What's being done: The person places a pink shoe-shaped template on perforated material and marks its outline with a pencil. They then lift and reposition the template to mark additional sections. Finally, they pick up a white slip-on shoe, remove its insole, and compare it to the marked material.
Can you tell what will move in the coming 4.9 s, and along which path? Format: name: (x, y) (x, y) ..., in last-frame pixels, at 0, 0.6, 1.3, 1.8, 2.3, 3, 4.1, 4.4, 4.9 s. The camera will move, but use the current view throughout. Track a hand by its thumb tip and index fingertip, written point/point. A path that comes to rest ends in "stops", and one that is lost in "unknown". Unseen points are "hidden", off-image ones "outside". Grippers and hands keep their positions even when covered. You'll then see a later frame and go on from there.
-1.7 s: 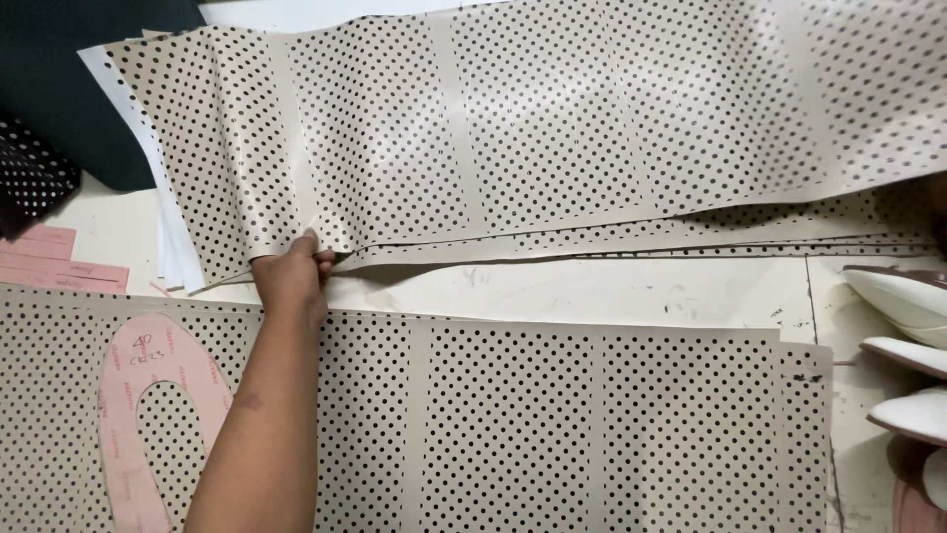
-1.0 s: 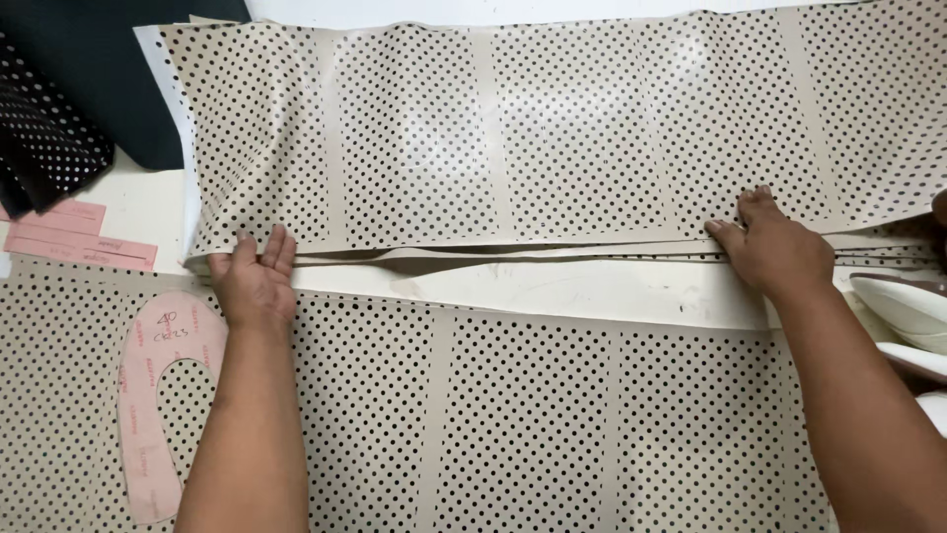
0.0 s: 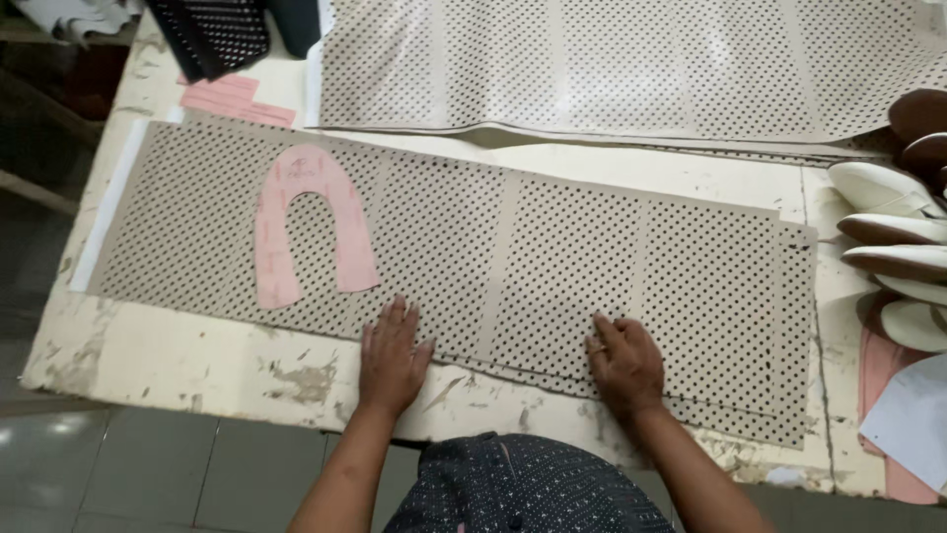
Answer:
long beige perforated sheet stack: (466, 266) (466, 266) (466, 266) (466, 251) (481, 259) (476, 280) (469, 294) (457, 286) (429, 253)
pink U-shaped template marked 40: (306, 173) (306, 173) (306, 173) (325, 172) (355, 177) (355, 223) (488, 207) (583, 237) (763, 315)
left hand: (428, 339)/(413, 304) (394, 380)/(393, 339) (231, 300)/(224, 282) (170, 254)/(153, 242) (181, 229)/(149, 212) (155, 314)/(157, 302) (138, 289)/(126, 276) (178, 293)/(141, 259) (464, 355)/(462, 306)
right hand: (589, 341)/(598, 318) (594, 316)/(601, 298) (430, 316)/(439, 296) (374, 280)/(419, 257) (377, 285)/(432, 271) (401, 325)/(426, 315) (491, 320)/(495, 322) (577, 350)/(586, 351) (844, 447)/(844, 446)

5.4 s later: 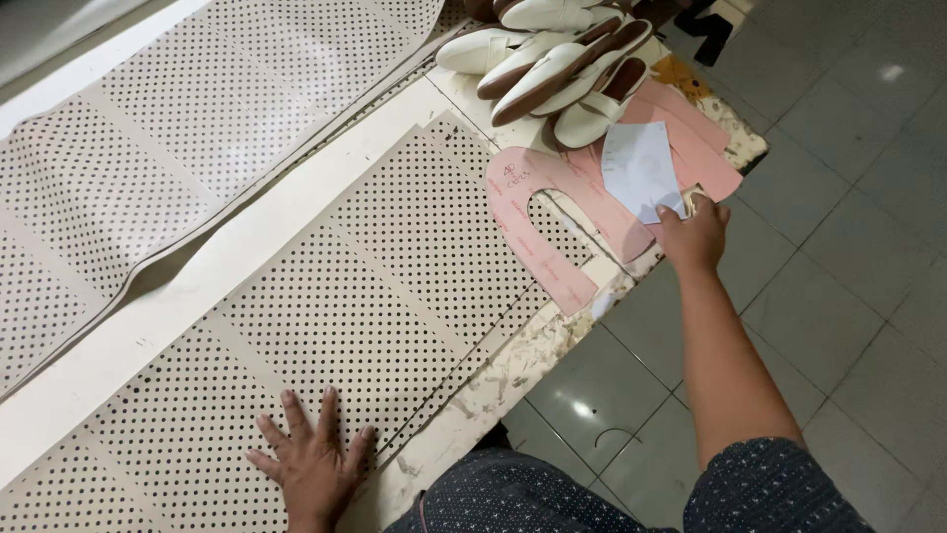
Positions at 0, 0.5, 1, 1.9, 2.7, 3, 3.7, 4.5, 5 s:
white paper note: (641, 170) (666, 151) (522, 219) (516, 207) (550, 190) (539, 203) (458, 213) stops
left hand: (373, 428)/(329, 387) (367, 422)/(324, 384) (368, 416)/(326, 381) (392, 364)/(352, 342) stops
right hand: (654, 200)/(689, 189) (689, 194)/(697, 188) (575, 257)/(576, 256) (568, 233)/(568, 233) (588, 219)/(590, 218) (579, 229)/(579, 227) (502, 230)/(502, 225) (498, 227)/(500, 223) (497, 224)/(497, 217)

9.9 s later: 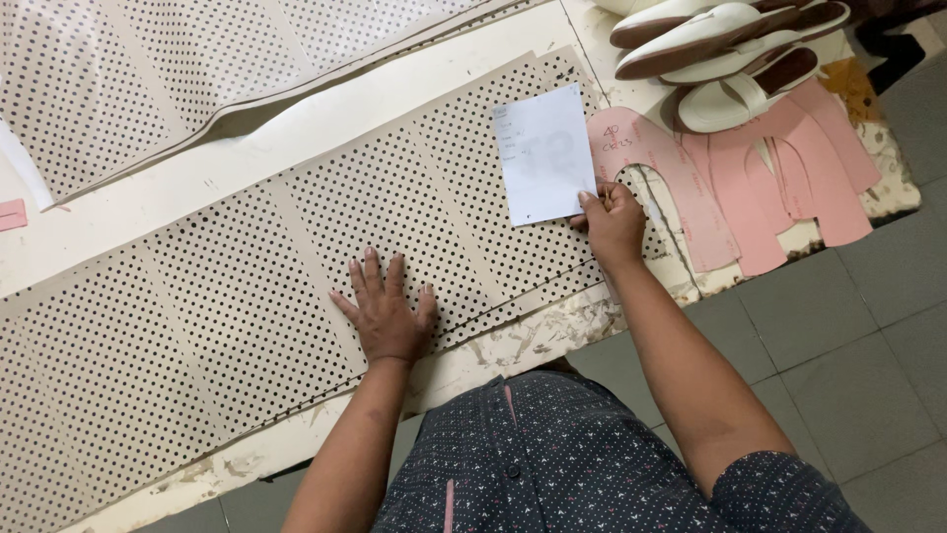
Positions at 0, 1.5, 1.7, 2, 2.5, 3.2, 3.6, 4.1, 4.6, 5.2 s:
darker pink U-shaped template: (743, 141) (743, 141) (743, 141) (743, 141) (751, 155) (779, 152) (758, 150) stops
white slip-on mule shoe: (741, 95) (741, 95) (741, 95) (741, 95) (741, 95) (741, 95) (741, 95) (753, 110) (741, 47) (744, 63)
right hand: (582, 190)/(586, 184) (582, 190)/(584, 187) (581, 188)/(583, 187) (616, 187)/(624, 174) (706, 228)/(770, 219) (710, 238)/(747, 242) (737, 175)/(768, 159) (762, 105)/(786, 89) (716, 88)/(732, 58) (750, 125)/(820, 72)

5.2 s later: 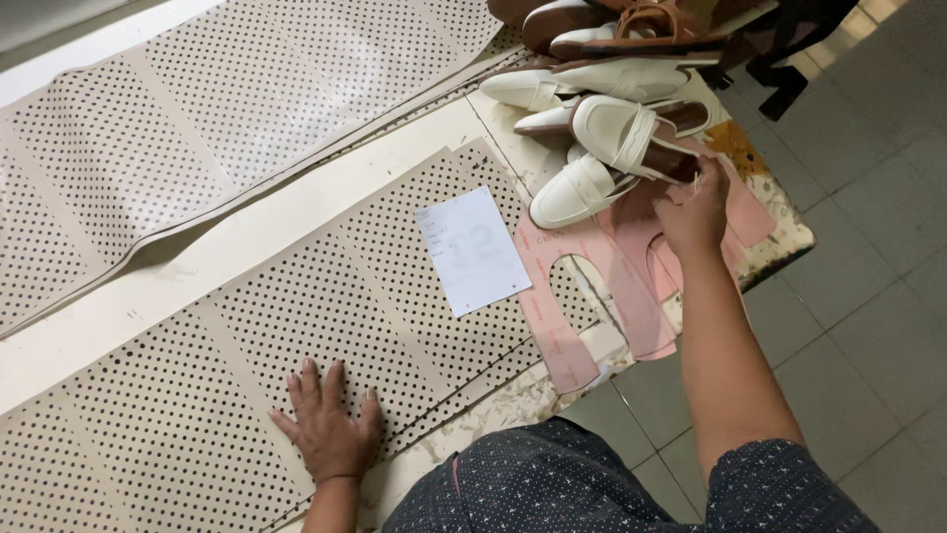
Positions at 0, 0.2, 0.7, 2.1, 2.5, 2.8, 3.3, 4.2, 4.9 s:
white slip-on mule shoe: (633, 142) (630, 141) (598, 171) (358, 328) (364, 332) (378, 330) (376, 314) (421, 310) (417, 307)
left hand: (368, 395)/(337, 365) (368, 398)/(334, 367) (378, 393)/(336, 361) (402, 368)/(398, 321) (408, 370)/(393, 321) (422, 363)/(407, 318) (419, 348)/(401, 306) (455, 363)/(423, 304) (436, 359)/(414, 300)
right hand: (652, 188)/(700, 140) (652, 187)/(692, 128) (598, 260)/(628, 239) (461, 404)/(443, 354) (463, 407)/(451, 366) (477, 404)/(479, 386) (494, 387)/(490, 373) (508, 359)/(514, 353) (511, 380)/(504, 354)

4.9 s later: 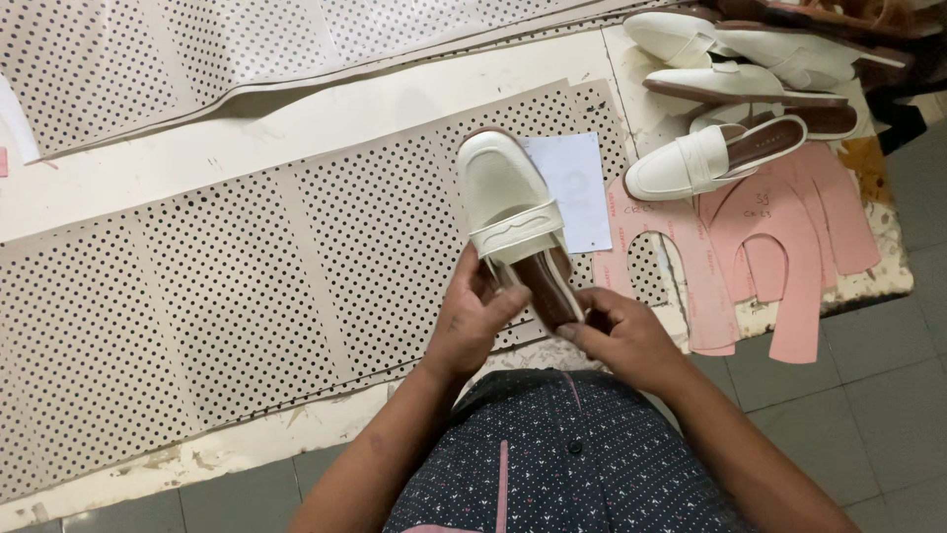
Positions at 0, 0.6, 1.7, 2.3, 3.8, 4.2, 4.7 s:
white slip-on mule shoe: (518, 230) (549, 269) (533, 244) (568, 230) (570, 243) stops
left hand: (522, 287)/(503, 224) (446, 250)/(470, 236) (470, 231)/(458, 214) (533, 294)/(549, 263) (479, 253)/(470, 217) stops
right hand: (570, 332)/(565, 306) (641, 285)/(654, 261) (627, 286)/(609, 273) (571, 316)/(566, 315) (678, 226)/(664, 224) (677, 224)/(657, 224) (674, 221)/(654, 219)

